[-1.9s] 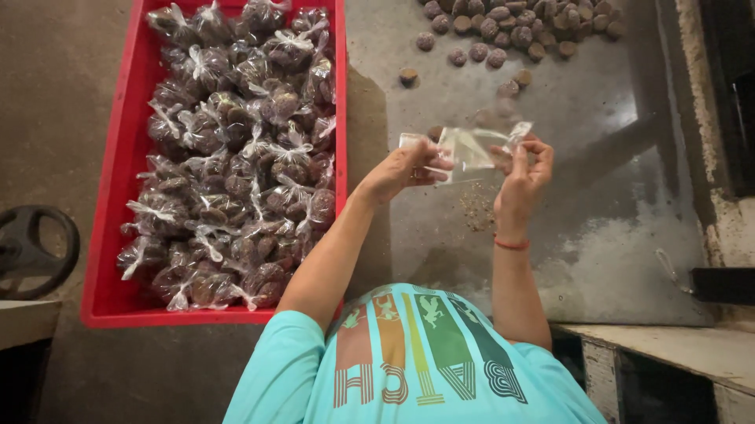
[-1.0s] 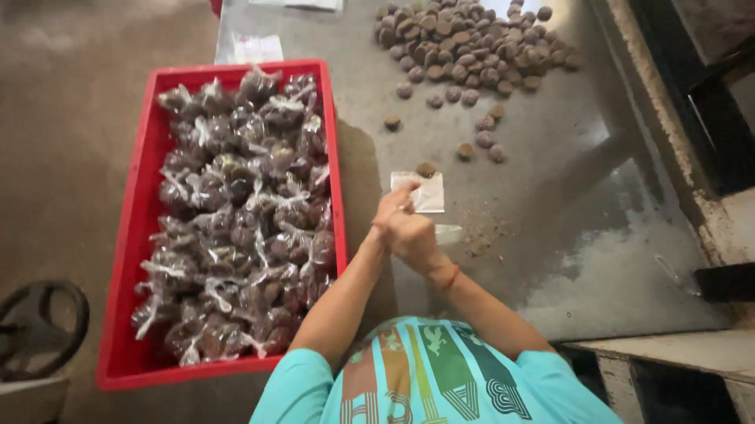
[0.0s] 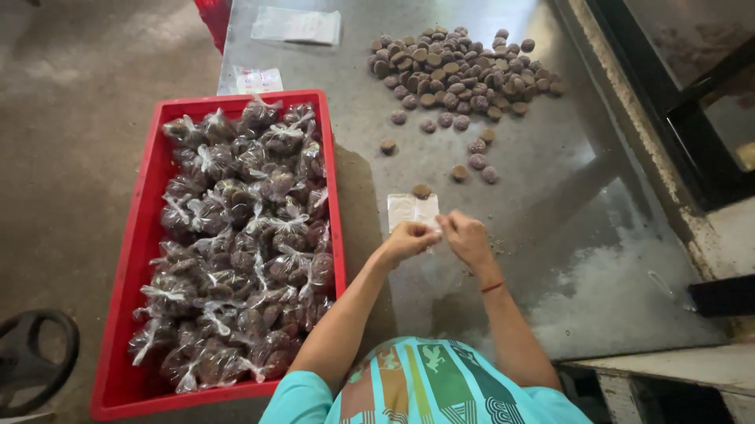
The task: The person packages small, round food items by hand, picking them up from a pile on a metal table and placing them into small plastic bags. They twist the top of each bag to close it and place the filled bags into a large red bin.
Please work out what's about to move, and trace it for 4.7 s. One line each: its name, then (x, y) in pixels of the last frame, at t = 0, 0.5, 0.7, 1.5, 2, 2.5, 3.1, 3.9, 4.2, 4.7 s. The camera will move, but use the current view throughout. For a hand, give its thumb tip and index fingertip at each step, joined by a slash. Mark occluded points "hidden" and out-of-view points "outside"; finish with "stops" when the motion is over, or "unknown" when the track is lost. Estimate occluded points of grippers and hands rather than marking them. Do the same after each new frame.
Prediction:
clear plastic bag: (434, 233) (423, 210) (423, 229) (428, 236) (425, 248) (427, 247) stops
handful of round brown sweets: (478, 160) (478, 160) (478, 160) (472, 178) (511, 203) (502, 227) (494, 223) (499, 235) (479, 239) (474, 232)
left hand: (437, 234)/(433, 242) (416, 210)/(421, 217) (419, 212)/(418, 206) (415, 242)/(420, 225) (413, 246)/(416, 236) (411, 247)/(415, 240) (414, 248)/(418, 240) (416, 249)/(418, 242) (416, 249)/(418, 242) (418, 241)/(418, 235)
right hand: (438, 217)/(447, 223) (438, 217)/(438, 218) (435, 222)/(434, 224) (456, 192)/(469, 177) (500, 204)/(508, 198) (503, 223)/(512, 214) (478, 217)/(498, 212) (500, 208)/(508, 207) (467, 232)/(484, 217) (464, 231)/(475, 218)

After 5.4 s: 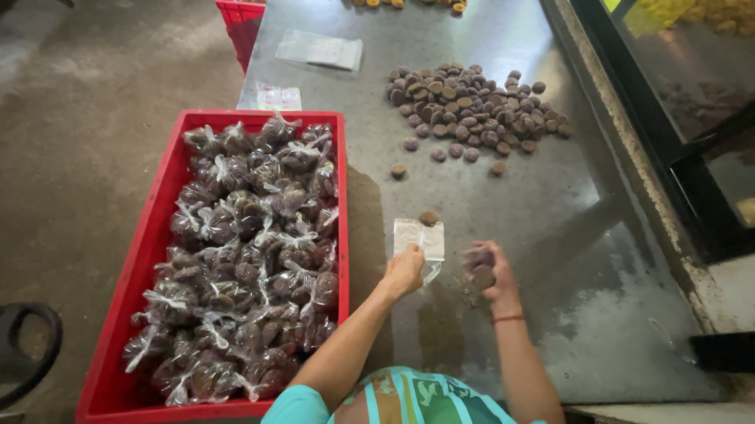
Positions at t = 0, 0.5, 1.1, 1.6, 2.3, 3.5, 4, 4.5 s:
clear plastic bag: (429, 271) (428, 266) (438, 268) (457, 281) (449, 228) (466, 267) (310, 312) (295, 349)
handful of round brown sweets: (479, 266) (446, 278) (447, 285) (447, 294) (447, 233) (465, 271) (304, 317) (295, 351)
left hand: (413, 272)/(420, 257) (425, 268)/(432, 249) (439, 261)/(446, 234) (444, 253)/(442, 246) (437, 214)/(432, 216) (466, 251)/(466, 250) (321, 269)/(318, 264) (304, 348)/(301, 337)
right hand: (490, 244)/(477, 246) (447, 252)/(434, 259) (448, 272)/(441, 249) (476, 262)/(477, 265) (470, 221)/(473, 219) (457, 253)/(458, 258) (347, 308)/(338, 297) (408, 252)/(408, 243)

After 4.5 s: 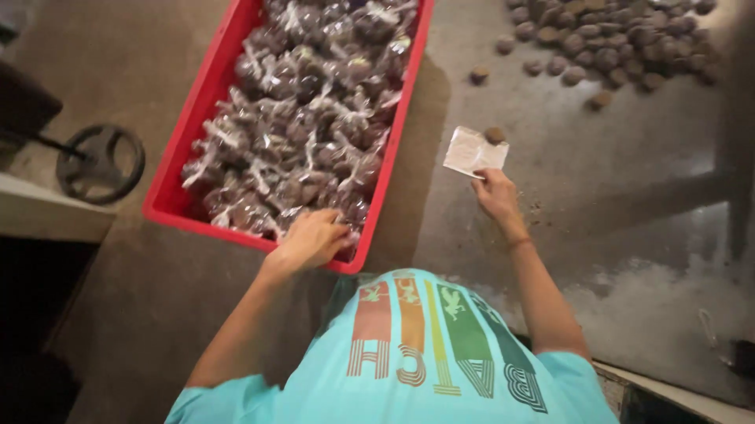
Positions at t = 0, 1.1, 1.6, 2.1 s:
clear plastic bag: hidden (542, 178) (573, 178) (525, 161)
left hand: (347, 241)/(346, 231) (507, 168)/(506, 166) (517, 156)/(529, 165) (524, 168)/(526, 166)
right hand: (474, 179)/(478, 170) (590, 188)/(590, 190) (617, 195)/(615, 196) (540, 183)/(546, 177)

